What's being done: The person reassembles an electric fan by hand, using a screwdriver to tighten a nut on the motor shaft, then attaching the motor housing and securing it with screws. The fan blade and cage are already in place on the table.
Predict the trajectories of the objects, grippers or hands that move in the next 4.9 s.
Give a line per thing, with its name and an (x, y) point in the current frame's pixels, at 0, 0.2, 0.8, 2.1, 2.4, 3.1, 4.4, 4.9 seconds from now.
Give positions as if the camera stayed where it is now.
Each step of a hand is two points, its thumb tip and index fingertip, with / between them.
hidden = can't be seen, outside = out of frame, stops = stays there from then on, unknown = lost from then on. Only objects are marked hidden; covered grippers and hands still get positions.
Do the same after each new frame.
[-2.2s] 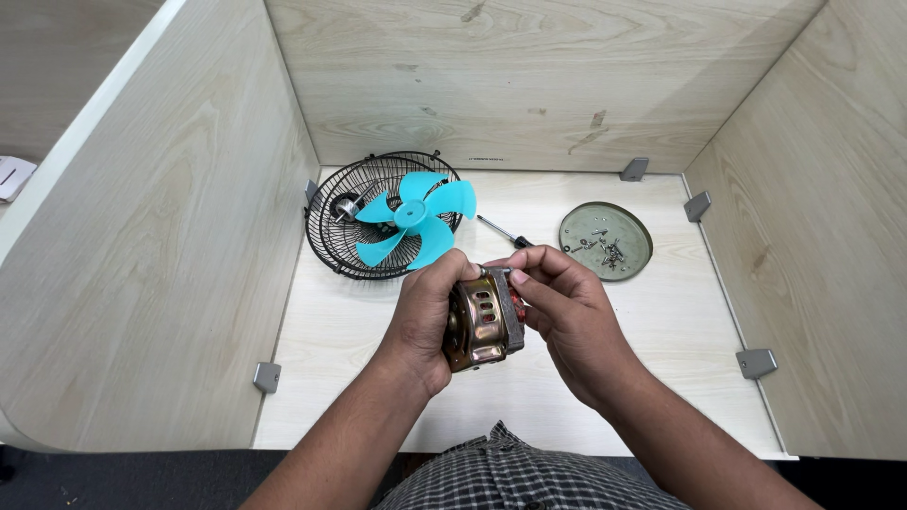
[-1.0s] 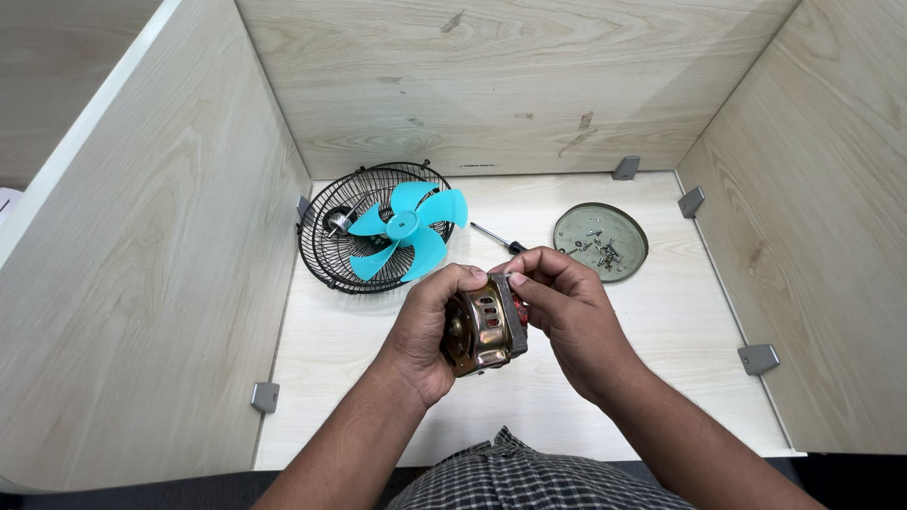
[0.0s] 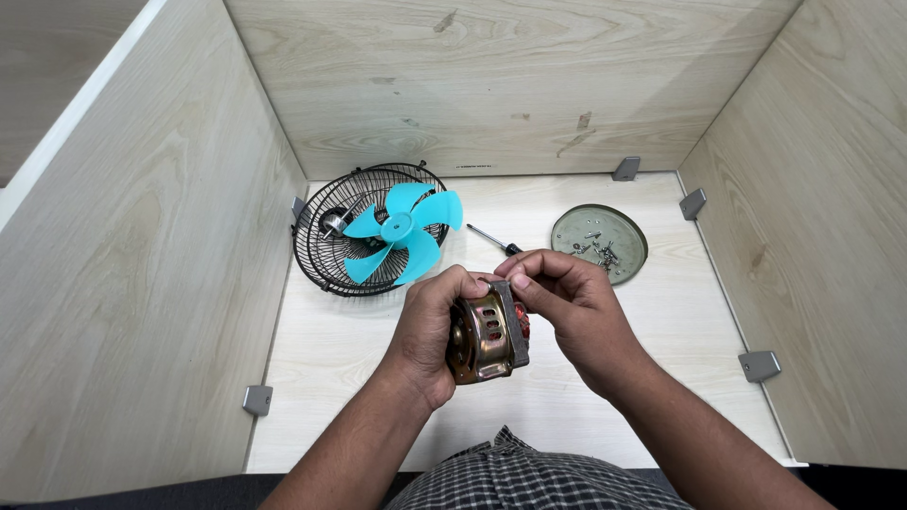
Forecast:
brass-colored metal fan motor: (488, 331) (486, 332) (496, 347) (480, 351) (486, 350) (476, 352) (479, 346) (472, 343)
left hand: (478, 287)/(508, 287) (476, 288)/(504, 284) (487, 305)/(517, 300) (468, 307)/(498, 303) (476, 307)/(503, 306) (466, 308)/(487, 310) (469, 303)/(497, 304) (463, 300)/(489, 299)
right hand: (514, 276)/(501, 284) (519, 284)/(511, 277) (524, 297)/(516, 301) (515, 307)/(510, 301) (519, 308)/(511, 301) (502, 296)/(488, 305) (510, 294)/(504, 297) (499, 287)/(488, 295)

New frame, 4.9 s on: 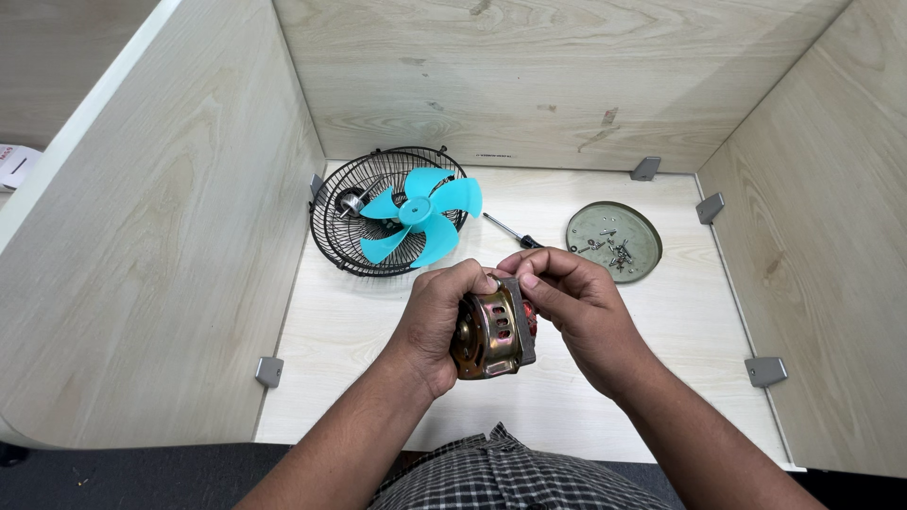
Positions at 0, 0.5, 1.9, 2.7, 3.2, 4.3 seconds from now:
brass-colored metal fan motor: (493, 327) (485, 330) (474, 342) (469, 332) (469, 335) (454, 317)
left hand: (487, 284)/(512, 285) (478, 283)/(505, 284) (478, 293)/(502, 290) (465, 284)/(481, 285) (468, 291)/(467, 306) (442, 271)/(459, 273)
right hand: (524, 273)/(511, 281) (520, 287)/(516, 281) (517, 305)/(515, 293) (511, 309)/(492, 279) (504, 297)/(469, 261) (496, 309)/(476, 275)

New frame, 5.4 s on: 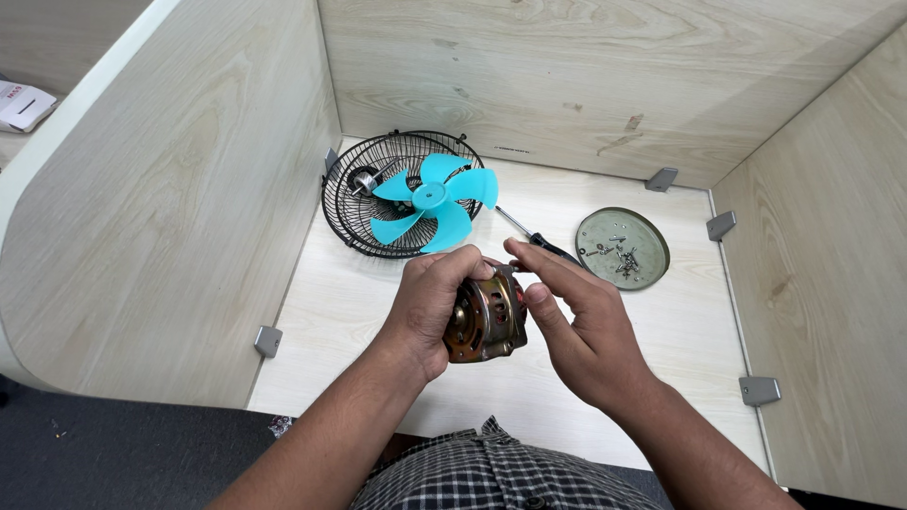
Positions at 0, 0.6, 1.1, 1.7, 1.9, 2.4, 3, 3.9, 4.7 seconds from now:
left hand: (485, 268)/(499, 273) (488, 270)/(492, 279) (490, 268)/(507, 277) (507, 248)/(518, 278) (499, 248)/(516, 272) (493, 264)/(516, 277) (494, 274)/(506, 285) (499, 270)/(514, 273) (505, 270)/(521, 272)
right hand: (530, 286)/(510, 246) (518, 286)/(501, 260) (524, 278)/(512, 262) (529, 271)/(521, 276) (531, 270)/(521, 273) (533, 272)/(523, 279) (527, 277)/(515, 278) (531, 269)/(520, 272) (532, 272)/(524, 272)

